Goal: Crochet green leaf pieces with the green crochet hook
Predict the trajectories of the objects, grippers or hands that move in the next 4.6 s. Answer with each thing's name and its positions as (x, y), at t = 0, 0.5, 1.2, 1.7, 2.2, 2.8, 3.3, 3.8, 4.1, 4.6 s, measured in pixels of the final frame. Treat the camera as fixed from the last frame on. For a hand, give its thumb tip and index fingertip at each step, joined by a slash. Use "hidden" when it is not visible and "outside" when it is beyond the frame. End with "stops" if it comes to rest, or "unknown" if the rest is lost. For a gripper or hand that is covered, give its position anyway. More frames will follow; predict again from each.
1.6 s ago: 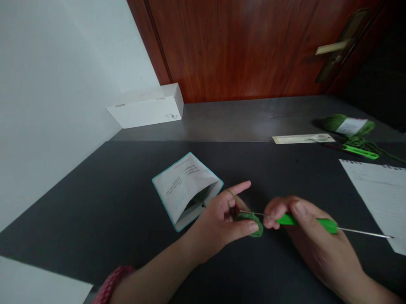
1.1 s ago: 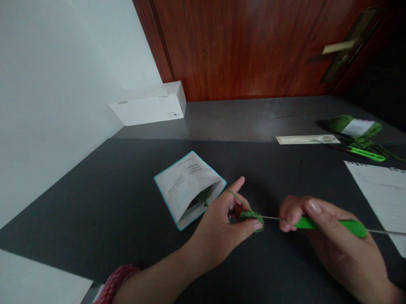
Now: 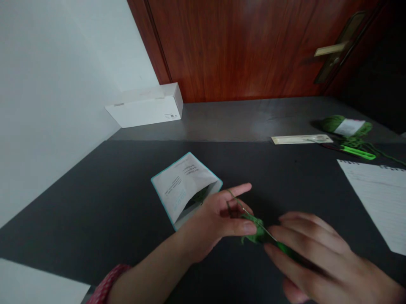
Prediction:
green-handled crochet hook: (289, 253) (353, 252) (334, 231) (366, 255) (309, 217) (305, 271) (348, 277) (313, 221) (299, 210) (327, 235)
green crocheted leaf piece: (255, 230) (255, 243) (247, 245) (246, 252) (254, 224) (249, 221) (255, 247) (254, 229) (254, 226) (252, 224)
left hand: (263, 230)/(251, 184) (263, 240)/(267, 213) (256, 248)/(272, 214) (251, 266)/(287, 237) (264, 230)/(258, 192) (257, 217)/(241, 181) (261, 244)/(258, 198) (263, 227)/(248, 187) (260, 227)/(236, 179) (260, 224)/(240, 181)
right hand: (279, 299)/(262, 262) (337, 233)/(303, 247) (317, 214)/(296, 241) (344, 242)/(312, 269) (295, 197)/(281, 219) (292, 231)/(268, 221) (347, 289)/(294, 266) (301, 202)/(283, 223) (286, 191)/(273, 214) (308, 218)/(286, 234)

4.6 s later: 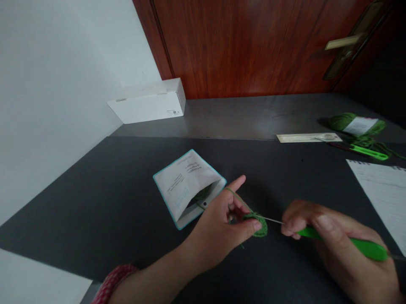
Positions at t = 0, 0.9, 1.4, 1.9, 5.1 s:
green-handled crochet hook: (341, 241) (290, 252) (299, 255) (378, 271) (356, 256)
green crocheted leaf piece: (256, 225) (258, 219) (262, 246) (257, 247) (247, 227)
left hand: (266, 225)/(244, 179) (271, 228)/(249, 178) (269, 248)/(264, 197) (264, 241)/(265, 200) (261, 229)/(258, 191)
right hand: (320, 221)/(294, 237) (276, 266)/(270, 257) outside/(304, 290) (343, 248)/(311, 260) (339, 232)/(308, 245)

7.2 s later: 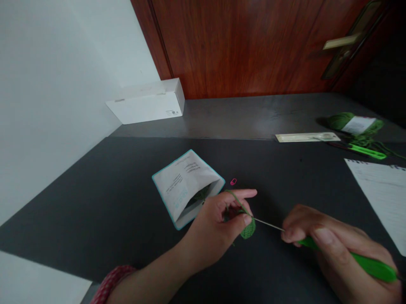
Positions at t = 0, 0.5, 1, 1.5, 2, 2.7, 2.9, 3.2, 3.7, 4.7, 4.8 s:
green-handled crochet hook: (346, 257) (314, 214) (299, 211) (297, 215) (309, 214) (336, 276) (312, 285) (311, 254) (325, 246) (334, 235) (335, 237)
green crocheted leaf piece: (247, 225) (248, 229) (252, 227) (260, 226) (258, 226) (251, 218) (249, 211) (257, 218) (264, 235) (291, 263) (297, 270)
left hand: (254, 218)/(254, 220) (254, 220)/(254, 222) (259, 218)/(255, 187) (263, 228)/(231, 172) (264, 229)/(217, 169) (254, 217)/(227, 169) (250, 216)/(226, 167) (264, 224)/(228, 167) (229, 183)/(243, 187) (250, 230)/(278, 204) (242, 214)/(286, 215)
right hand: (317, 236)/(296, 247) (293, 193)/(286, 219) (285, 194)/(283, 210) (289, 194)/(278, 214) (296, 192)/(290, 221) (296, 257)/(275, 253) (280, 261)/(263, 249) (263, 234)/(268, 236) (266, 237)/(284, 246) (294, 258)/(310, 251) (302, 264)/(316, 256)

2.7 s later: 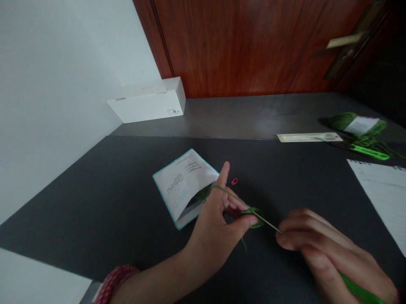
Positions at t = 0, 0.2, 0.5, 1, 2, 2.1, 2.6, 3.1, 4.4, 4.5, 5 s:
green-handled crochet hook: (343, 278) (318, 287) (316, 255) (330, 248) (340, 236) (342, 238) (354, 256) (335, 274) (362, 259) (363, 253) (314, 220)
green crocheted leaf piece: (254, 218) (251, 211) (260, 217) (267, 235) (296, 265) (302, 271) (281, 254) (264, 230) (255, 243) (257, 247) (251, 242)
left hand: (256, 217)/(229, 168) (252, 215)/(228, 166) (267, 224)/(230, 166) (231, 182)/(246, 186) (255, 230)/(283, 204) (247, 214)/(292, 215) (242, 224)/(272, 227) (266, 224)/(244, 171) (263, 238)/(256, 188) (266, 241)/(257, 188) (264, 238)/(254, 189)
right hand: (300, 259)/(279, 253) (284, 262)/(266, 250) (266, 234)/(271, 236) (269, 238)/(288, 247) (299, 259)/(315, 253) (308, 265)/(322, 258) (287, 255)/(313, 262) (293, 258)/(276, 240) (323, 237)/(302, 262) (322, 227)/(304, 254) (295, 202)/(286, 223)

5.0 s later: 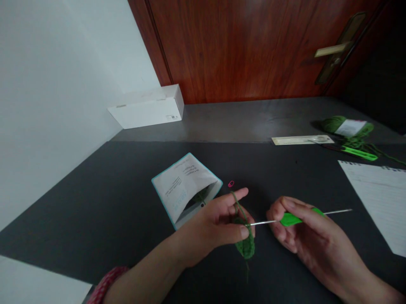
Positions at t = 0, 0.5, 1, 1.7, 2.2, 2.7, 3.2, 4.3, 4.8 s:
green-handled crochet hook: (301, 217) (359, 290) (298, 272) (300, 280) (333, 240) (356, 272) (377, 285) (350, 265) (338, 258)
green crocheted leaf piece: (245, 240) (243, 261) (243, 265) (246, 269) (243, 266) (240, 260) (241, 265) (242, 239) (242, 239)
left hand: (256, 235)/(249, 190) (256, 270)/(275, 228) (256, 286)/(278, 230) (260, 280)/(290, 241) (257, 281)/(281, 227) (250, 267)/(269, 218) (250, 277)/(284, 233) (257, 238)/(256, 195) (257, 241)/(256, 195)
right hand: (284, 201)/(277, 221) outside/(314, 302) outside (348, 303)/outside (304, 221)/(302, 270) (320, 267)/(292, 279) (349, 292)/outside (325, 247)/(293, 254) (313, 240)/(290, 260)

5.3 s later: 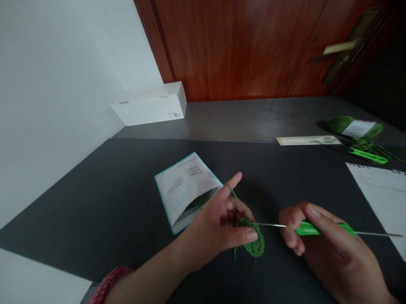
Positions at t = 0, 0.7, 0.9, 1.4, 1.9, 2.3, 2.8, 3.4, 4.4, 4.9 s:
green-handled crochet hook: (325, 230) (309, 245) (305, 244) (314, 233) (333, 225) (327, 230) (334, 237) (333, 253) (362, 262) (278, 247)
green crocheted leaf piece: (253, 239) (255, 228) (257, 227) (267, 231) (281, 224) (279, 238) (281, 238) (268, 236) (261, 232) (257, 219)
left hand: (265, 238)/(241, 176) (265, 230)/(222, 171) (267, 236)/(231, 176) (218, 180)/(229, 182) (217, 188)/(217, 172) (248, 215)/(264, 183) (218, 192)/(252, 231) (271, 235)/(254, 186) (266, 231)/(248, 183) (259, 221)/(237, 174)
right hand: (304, 209)/(291, 236) (277, 236)/(279, 240) (265, 236)/(285, 246) (276, 233)/(298, 241) (289, 224)/(315, 229) (287, 236)/(312, 238) (289, 238)/(318, 245) (303, 241)/(282, 232) (325, 241)/(301, 258) (272, 256)/(264, 258)

